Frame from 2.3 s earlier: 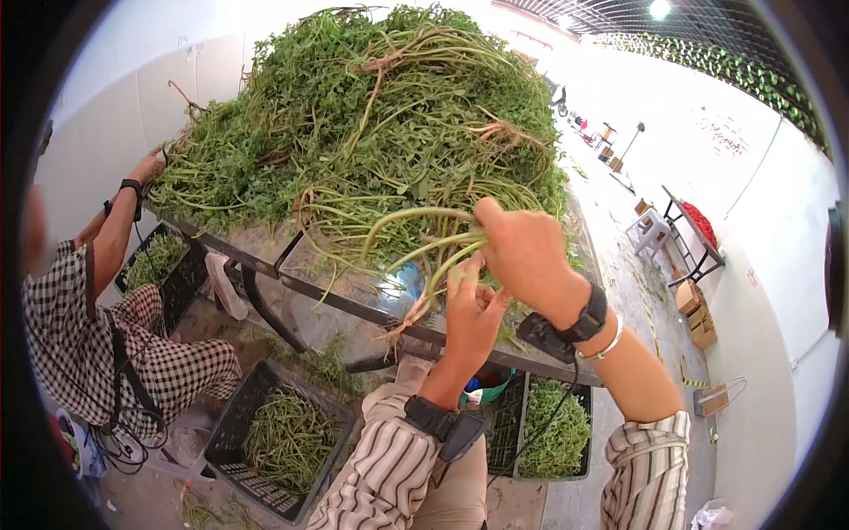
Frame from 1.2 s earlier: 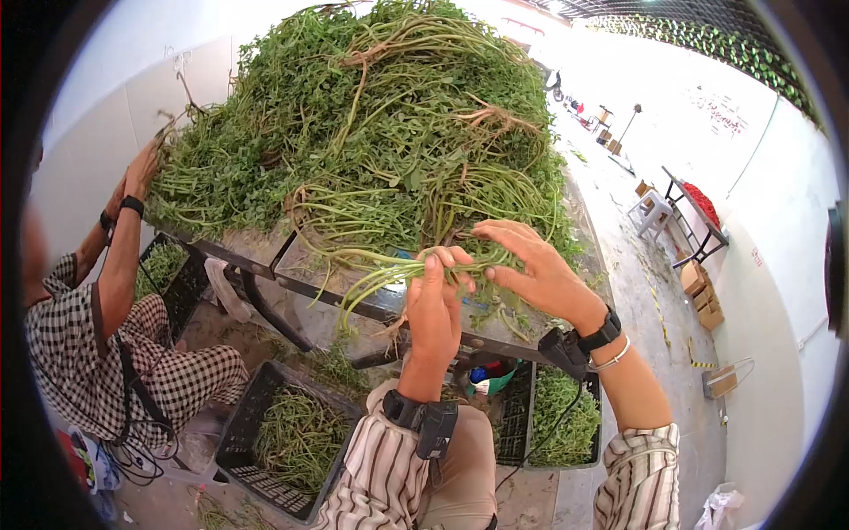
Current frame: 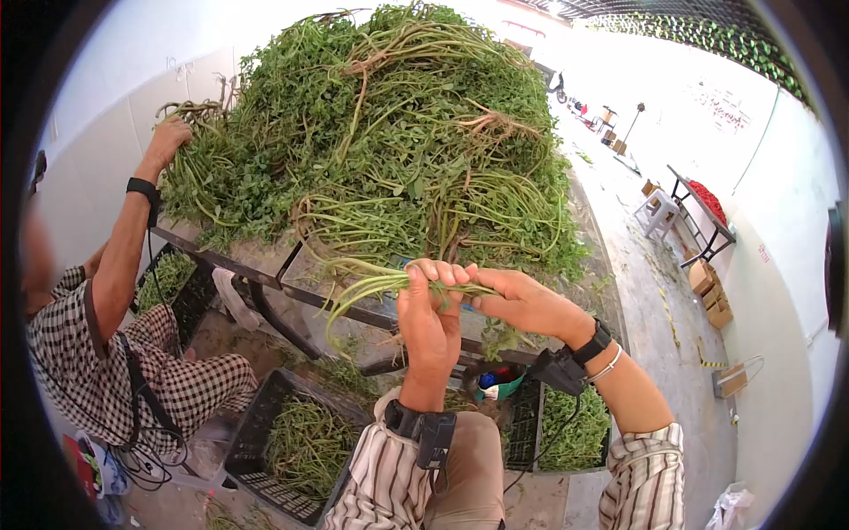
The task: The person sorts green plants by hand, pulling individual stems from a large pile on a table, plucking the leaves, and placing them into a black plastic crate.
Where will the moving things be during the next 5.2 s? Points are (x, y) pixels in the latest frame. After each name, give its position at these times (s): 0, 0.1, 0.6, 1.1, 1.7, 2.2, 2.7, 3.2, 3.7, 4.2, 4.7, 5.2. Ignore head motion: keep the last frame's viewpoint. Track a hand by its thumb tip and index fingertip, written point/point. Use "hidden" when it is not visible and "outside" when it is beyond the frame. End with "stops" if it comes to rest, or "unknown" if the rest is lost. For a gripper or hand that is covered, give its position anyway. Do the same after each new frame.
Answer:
bunch of long green stems: (398, 280) (395, 279) (398, 275) (405, 269) (345, 305) (300, 390) (296, 430) hidden hidden hidden hidden hidden
handful of green leaves: (499, 337) (501, 339) hidden hidden (627, 398) hidden hidden hidden hidden hidden hidden hidden
curved green stem: hidden hidden hidden (543, 315) (543, 315) (543, 315) (572, 287) (601, 263) (586, 268) (557, 286) (553, 288) (579, 318)
left hand: (411, 267)/(435, 277) (405, 267)/(429, 280) (430, 267)/(448, 288) (444, 272)/(451, 303) (386, 298)/(400, 323) (322, 389)/(332, 406) (277, 419)/(287, 420) (299, 395)/(310, 388) (536, 295)/(539, 288) (526, 286)/(534, 289) (517, 286)/(527, 289) (572, 326)/(575, 335)
right hand: (480, 298)/(474, 286) (480, 303)/(472, 288) (479, 315)/(484, 314) (548, 304)/(556, 304) (647, 375)/(651, 366) (589, 327)/(585, 316) (574, 299)/(573, 286) (600, 276)/(594, 272) (591, 281)/(583, 279) (568, 304)/(565, 299) (635, 318)/(630, 313) (616, 341)/(611, 332)

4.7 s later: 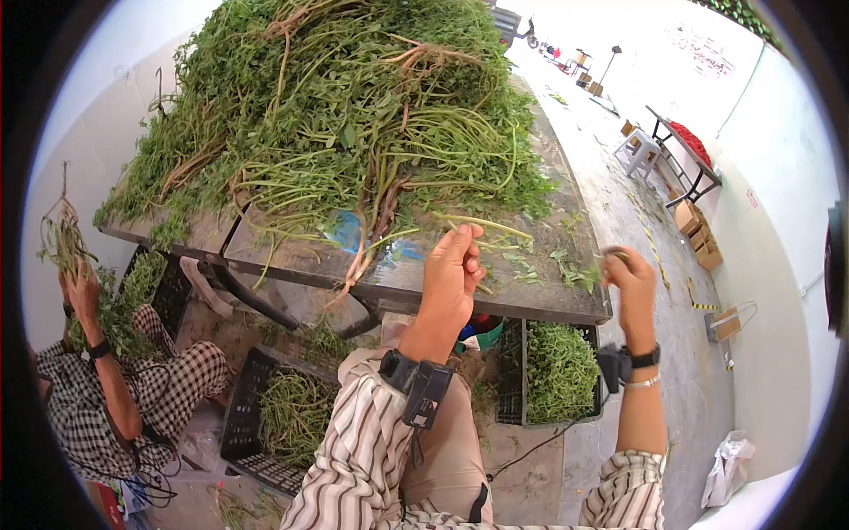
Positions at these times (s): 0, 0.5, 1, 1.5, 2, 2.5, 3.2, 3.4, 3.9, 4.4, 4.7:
curved green stem: (490, 224) (520, 260) (513, 221) (446, 258) (449, 233) (487, 283) (555, 279) (545, 245) hidden hidden hidden
thin bare green stem: hidden hidden hidden hidden hidden hidden hidden (394, 233) (390, 229) (389, 221) (378, 241)
leafy plant bunch with reddish root: (422, 146) (422, 146) (422, 146) (422, 146) (422, 146) (422, 146) (422, 146) (422, 146) (422, 146) (408, 148) (406, 154)
left hand: (462, 228)/(475, 231) (531, 270)/(539, 281) (472, 241)/(480, 234) (420, 225)/(428, 214) unknown
right hand: (612, 259)/(606, 254) (590, 287)/(583, 276) (540, 254)/(539, 249) (493, 276)/(484, 271) (471, 272)/(456, 259) (537, 302)/(522, 294) (586, 298)/(578, 293) (579, 269)/(570, 261) (486, 184)/(480, 164) (428, 167)/(430, 163) (428, 187)/(430, 183)

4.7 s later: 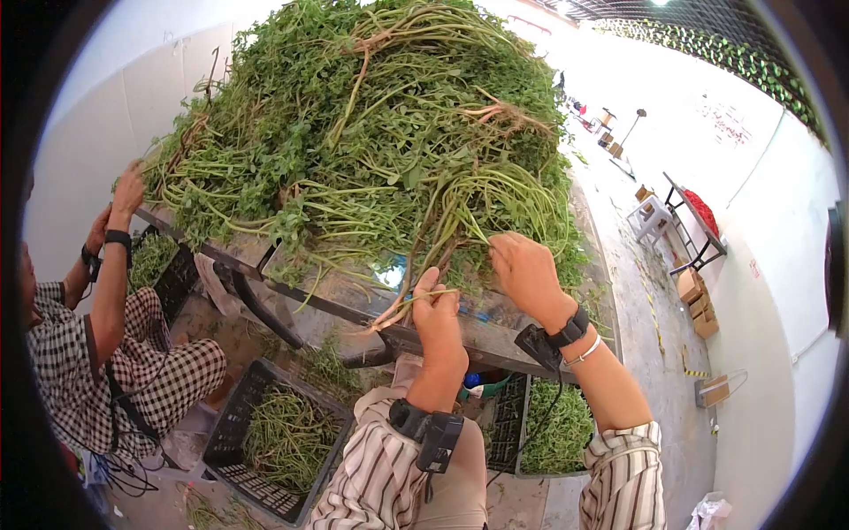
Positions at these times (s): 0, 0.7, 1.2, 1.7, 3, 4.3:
leafy plant bunch with reddish root: (471, 212) (473, 224) (475, 220) (446, 218) (449, 252) (464, 262)
left hand: (451, 287)/(436, 270) (468, 289)/(469, 276) (455, 286)/(438, 265) (447, 286)/(431, 269) (402, 277)/(389, 257) (469, 268)/(482, 264)
right hand: (496, 252)/(496, 248) (495, 265)/(499, 266) (497, 254)/(500, 250) (466, 224)/(474, 166) (502, 315)/(499, 303) (561, 318)/(562, 293)

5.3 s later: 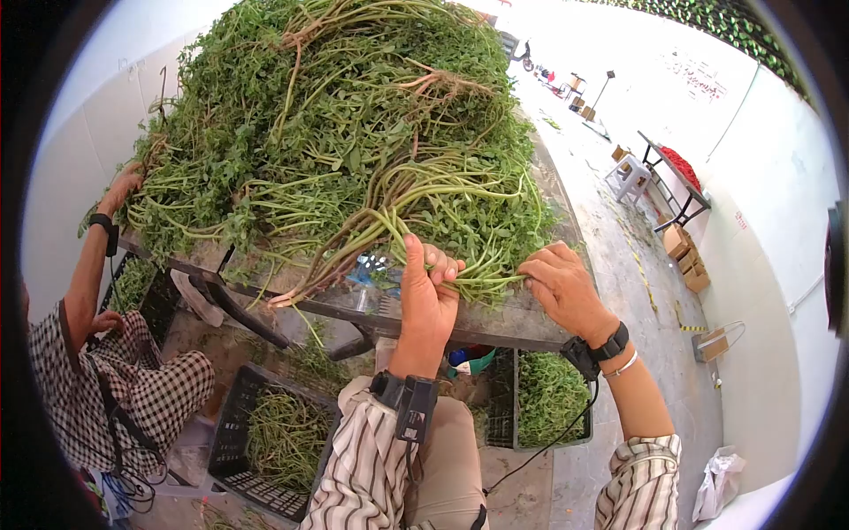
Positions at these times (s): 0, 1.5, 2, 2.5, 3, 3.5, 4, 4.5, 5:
leafy plant bunch with reddish root: (411, 248) (404, 244) (405, 246) (399, 244) (393, 243) stops
left hand: (404, 240)/(427, 266) (405, 233)/(415, 275) (414, 235)/(419, 278) (410, 236)/(414, 279) (406, 237)/(409, 282) (389, 241)/(417, 260) (390, 240)/(414, 255) (389, 240)/(415, 257) (384, 242)/(412, 262)
right hand: (538, 282)/(530, 271) (532, 269)/(523, 262) (526, 236)/(512, 225) (494, 251)/(493, 244) (483, 269)/(475, 265) (528, 221)/(520, 229) (480, 304)/(483, 295) (472, 304)/(476, 292) (539, 244)/(537, 257)

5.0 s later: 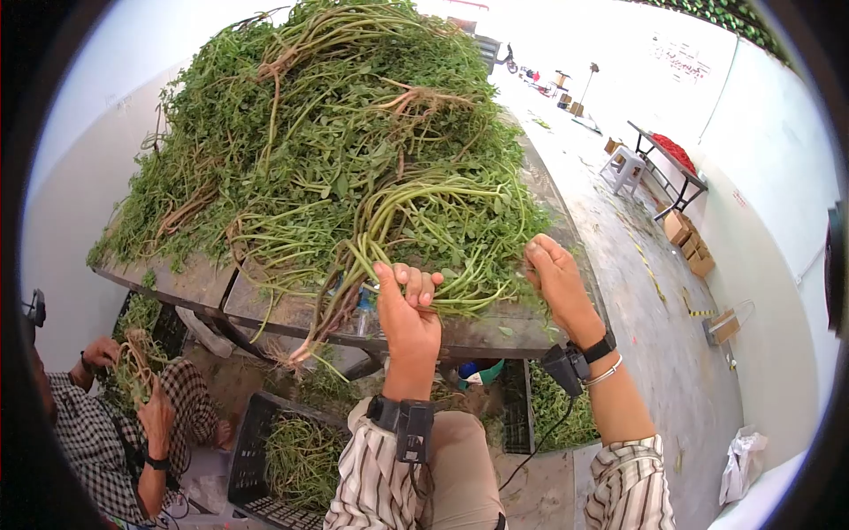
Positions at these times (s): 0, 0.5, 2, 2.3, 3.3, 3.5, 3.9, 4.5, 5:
small leafy sprigs: hidden hidden hidden hidden hidden hidden hidden (614, 326) (632, 373)
right hand: (529, 252)/(528, 265) (505, 301)/(497, 283) (475, 317)/(479, 307) (474, 314)/(478, 307) (483, 322)/(483, 308) (478, 321)/(480, 310) (487, 301)/(483, 292) (632, 297)/(631, 293) (646, 352)/(648, 352)

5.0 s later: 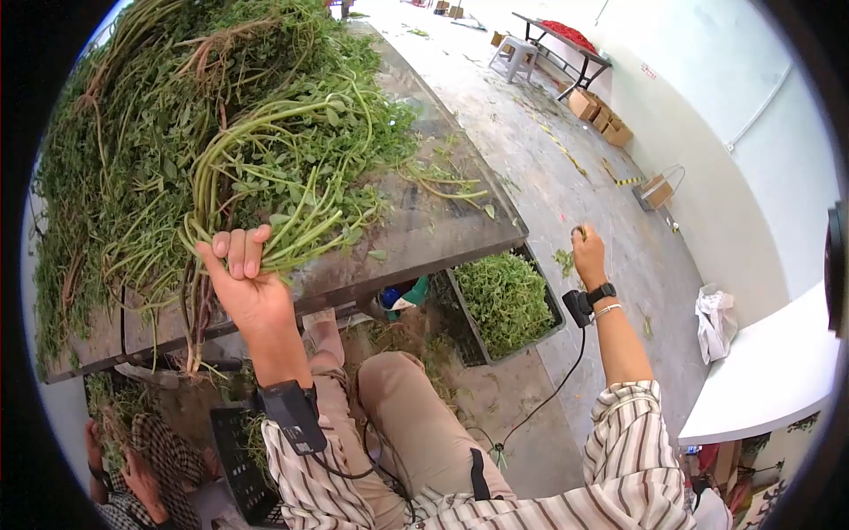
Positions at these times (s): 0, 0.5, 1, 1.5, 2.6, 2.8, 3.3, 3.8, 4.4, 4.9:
leafy plant bunch with reddish root: (212, 238) (198, 246) (195, 247) (194, 243) (194, 246) (195, 248) (194, 246) (198, 242) stops
left hand: (202, 246)/(225, 257) (189, 251)/(218, 260) (187, 256)/(217, 265) (189, 254)/(230, 266) (185, 259)/(229, 276) stops
right hand: (574, 234)/(577, 233) (551, 214)/(547, 197) (337, 261)/(325, 240) (350, 253)/(338, 246) (335, 221)/(329, 216) (322, 257)/(311, 250) (313, 247)/(321, 245) (310, 228)/(313, 223) (350, 217)/(348, 208) (333, 173)/(329, 172)

